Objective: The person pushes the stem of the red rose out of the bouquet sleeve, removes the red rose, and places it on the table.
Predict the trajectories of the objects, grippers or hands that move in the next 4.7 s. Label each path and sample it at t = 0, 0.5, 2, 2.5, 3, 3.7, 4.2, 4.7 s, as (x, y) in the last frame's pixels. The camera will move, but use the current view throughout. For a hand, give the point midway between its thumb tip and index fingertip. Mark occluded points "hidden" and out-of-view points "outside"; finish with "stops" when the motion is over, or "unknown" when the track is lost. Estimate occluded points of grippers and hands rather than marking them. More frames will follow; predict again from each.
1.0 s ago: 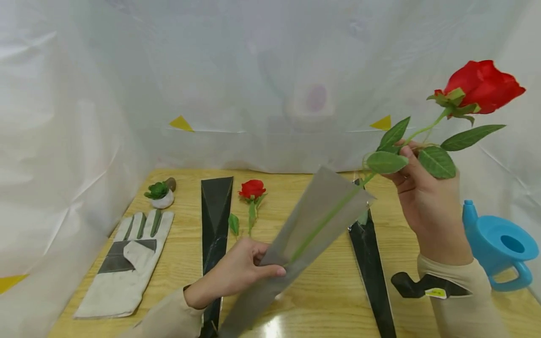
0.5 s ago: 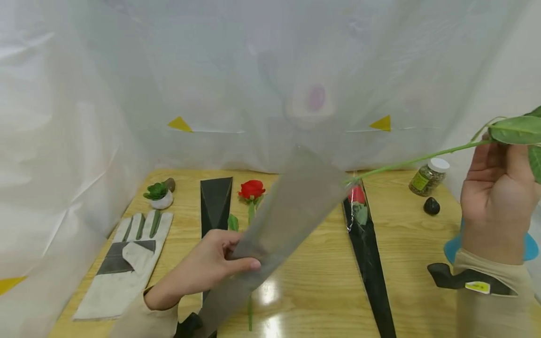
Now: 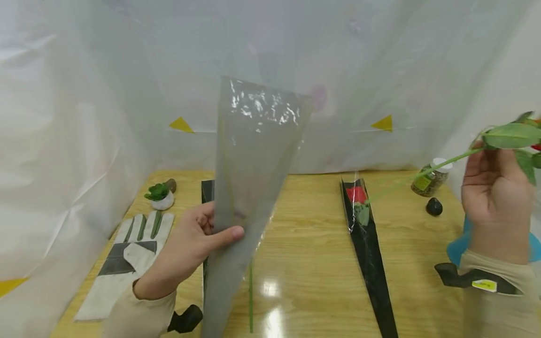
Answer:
translucent gray bouquet sleeve: (247, 188) (280, 232) (292, 250) stops
long-stemmed red rose: (478, 150) (343, 208) (323, 246) stops
black bouquet sleeve: (369, 252) (369, 252) (369, 252) (369, 252) (367, 250) (356, 216) (341, 188) (330, 201)
short-stemmed red rose: (363, 218) (363, 218) (363, 218) (363, 218) (361, 218) (375, 185) (354, 182) (344, 189)
left hand: (249, 222) (280, 205) (299, 225) (357, 254) (363, 259) (365, 228) (313, 209) (312, 223)
right hand: (501, 139) (347, 193) (351, 201) (366, 203) (367, 220) (381, 174) (371, 174) (343, 191)

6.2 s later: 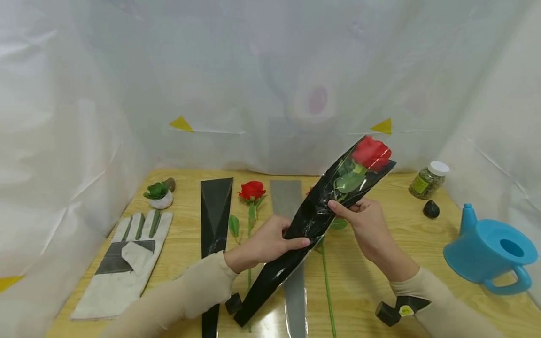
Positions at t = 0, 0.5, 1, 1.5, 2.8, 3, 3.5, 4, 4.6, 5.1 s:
black bouquet sleeve: (314, 218) (311, 219) (310, 221) (308, 225) (310, 227) (309, 227) (308, 226) (311, 221) (307, 225) (305, 227)
left hand: (308, 245) (313, 238) (310, 243) (308, 242) (312, 246) (313, 244) (317, 235) (307, 245) (297, 252) (302, 251)
right hand: (331, 202) (322, 219) (325, 217) (321, 211) (334, 215) (336, 224) (325, 223) (341, 215) (339, 192) (331, 204)

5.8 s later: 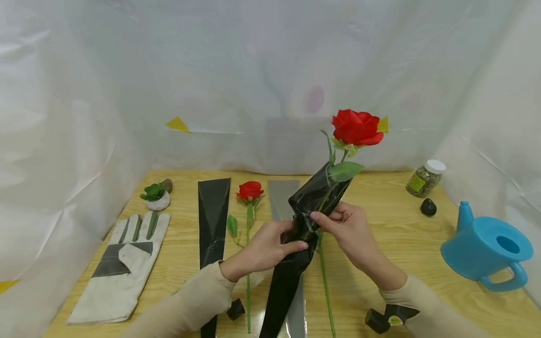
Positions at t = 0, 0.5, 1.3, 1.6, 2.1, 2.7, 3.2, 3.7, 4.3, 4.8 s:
black bouquet sleeve: (302, 233) (304, 226) (296, 229) (293, 229) (292, 231) (289, 233) (290, 234) (296, 240) (294, 231) (283, 211)
short-stemmed red rose: (337, 176) (351, 173) (340, 174) (341, 171) (341, 167) (350, 183) (354, 192) (374, 188) (461, 151) (481, 157)
left hand: (311, 241) (306, 250) (307, 242) (300, 241) (304, 245) (306, 242) (305, 243) (309, 248) (306, 235) (297, 195)
right hand: (320, 219) (333, 196) (317, 206) (320, 224) (322, 218) (309, 223) (368, 175) (383, 170) (476, 141) (492, 149)

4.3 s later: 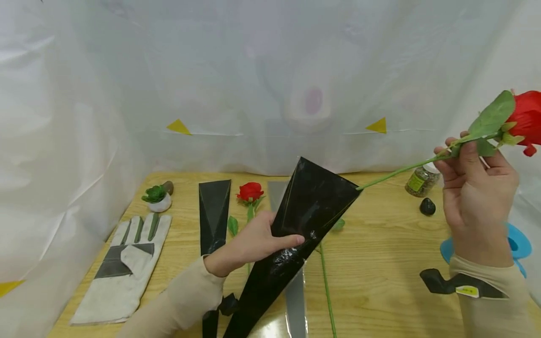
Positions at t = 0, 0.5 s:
black bouquet sleeve: (293, 230) (282, 211)
short-stemmed red rose: (456, 150) (476, 156)
left hand: (306, 234) (296, 195)
right hand: (471, 141) (487, 148)

